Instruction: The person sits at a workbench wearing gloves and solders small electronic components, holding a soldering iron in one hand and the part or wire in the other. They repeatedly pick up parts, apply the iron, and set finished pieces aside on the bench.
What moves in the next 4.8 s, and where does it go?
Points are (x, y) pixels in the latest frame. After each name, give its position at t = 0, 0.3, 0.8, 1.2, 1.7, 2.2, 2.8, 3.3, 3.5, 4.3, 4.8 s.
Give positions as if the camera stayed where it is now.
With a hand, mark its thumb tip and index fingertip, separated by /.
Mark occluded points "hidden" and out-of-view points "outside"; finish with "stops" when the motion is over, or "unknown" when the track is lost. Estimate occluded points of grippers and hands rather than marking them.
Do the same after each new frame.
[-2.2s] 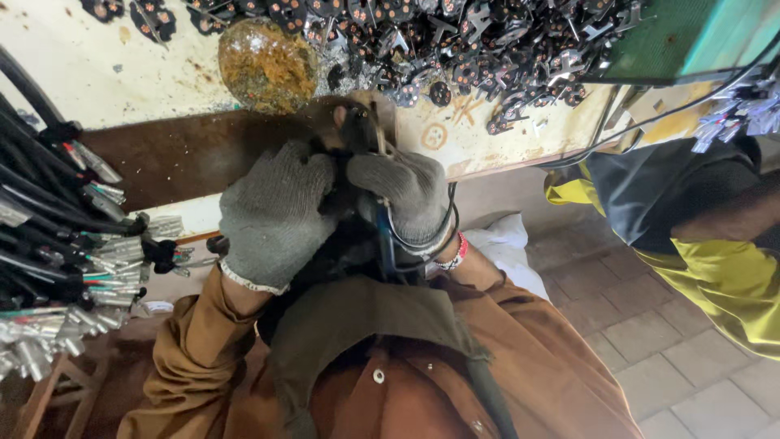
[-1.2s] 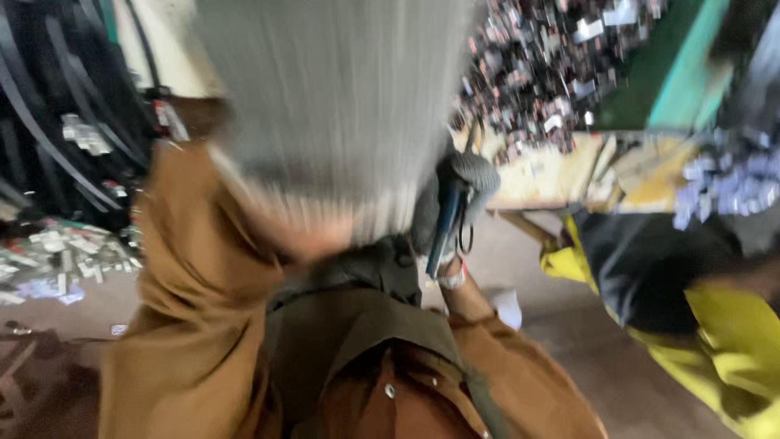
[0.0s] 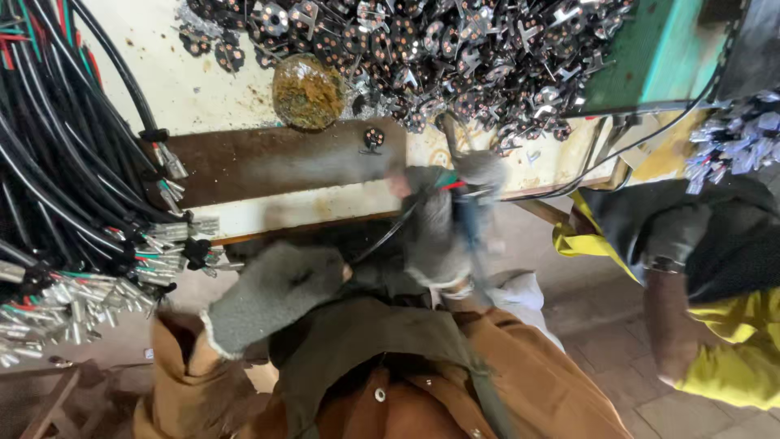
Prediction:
blue-handled soldering iron: (466, 201) (463, 231) (427, 217) (436, 223) (439, 215) (444, 218) (414, 199) (392, 217) (397, 210) (408, 242) (413, 233)
black cable with red and green wires: (378, 241) (351, 229) (345, 217) (340, 223) (352, 226) (360, 227) (275, 133) (315, 190) (318, 188) (327, 192) hidden
small round black contact plate: (374, 138) (374, 138) (374, 138) (374, 138) (374, 138) (374, 138) (373, 142) (343, 171) stops
left hand: (350, 256)/(352, 247) (339, 236)/(337, 230) (335, 229)/(333, 212) (339, 223)/(335, 214) (352, 232)/(346, 220) (358, 240)/(353, 227) (283, 127)/(275, 127) (319, 187)/(319, 176) (326, 189)/(326, 177) (337, 190)/(333, 182) (344, 199)/(342, 179)
right hand: (420, 204)/(394, 191) (389, 212)/(388, 191) (370, 218)/(381, 198) (372, 219)/(402, 192) (366, 225)/(377, 205) (369, 225)/(383, 211) (374, 169)/(384, 141) (354, 199)/(376, 193) (356, 205)/(380, 195) (380, 249)/(382, 216) (387, 223)/(391, 206)

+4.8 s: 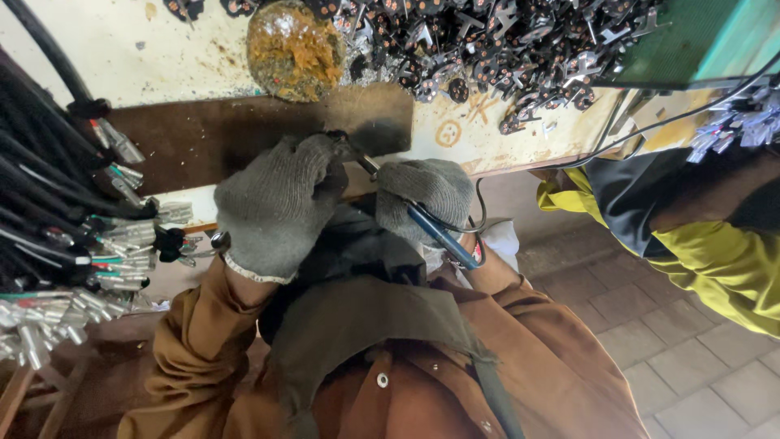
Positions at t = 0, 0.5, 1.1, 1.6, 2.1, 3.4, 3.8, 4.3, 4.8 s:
blue-handled soldering iron: (409, 206) (408, 209) (401, 206) (396, 216) (466, 198) (394, 194) (406, 179) (391, 199) (414, 192)
small round black contact plate: (336, 140) (336, 140) (338, 138) (338, 146) (337, 144) hidden hidden (331, 160) (339, 134)
left hand: (334, 172)/(332, 149) (329, 162)/(331, 150) (330, 162)/(326, 150) (334, 169)/(328, 161) (329, 162)/(330, 150) (346, 175)/(332, 177) (350, 170)/(328, 160) (315, 176)/(311, 172) (323, 187)/(320, 162)
right hand: (381, 194)/(386, 176) (380, 203)/(383, 183) (371, 205)/(372, 193) (375, 208)/(375, 193) (415, 170)/(434, 166) (360, 163)/(371, 151) (358, 166)/(377, 142) (345, 207)/(359, 171) (346, 198)/(352, 180)

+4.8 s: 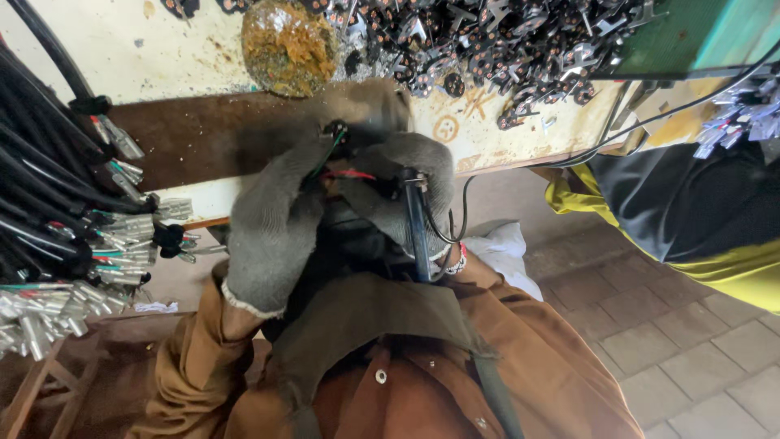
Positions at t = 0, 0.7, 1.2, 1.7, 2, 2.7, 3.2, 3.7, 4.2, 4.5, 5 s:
blue-handled soldering iron: (412, 189) (424, 181) (432, 178) (444, 187) (444, 189) (412, 185) (406, 188) (404, 189) (402, 182) (404, 182) (407, 213)
black cable with red and green wires: (317, 173) (321, 168) (335, 169) (226, 75) (248, 102) (223, 112) (321, 184) (333, 163) (341, 151) stops
small round black contact plate: (336, 132) (342, 129) (353, 138) outside (210, 37) (208, 42) (326, 145) (344, 144) (351, 137) (351, 136) (342, 144)
left hand: (321, 184)/(318, 160) (328, 179)/(326, 169) (343, 178)/(341, 176) (242, 85)/(237, 83) (262, 116)/(257, 108) (239, 112)/(231, 109) (325, 191)/(324, 180) (329, 165)/(328, 154) (332, 157)/(334, 149) (340, 164)/(332, 145) (335, 162)/(330, 151)
right hand: (344, 196)/(350, 177) (362, 169)/(362, 157) (360, 171)/(371, 163) (393, 162)/(402, 138) (404, 162)/(407, 135) (359, 164)/(377, 150) (362, 181)/(380, 159) (366, 173)/(383, 150) (354, 173)/(375, 140) (359, 177)/(380, 139) (381, 219)/(384, 190)

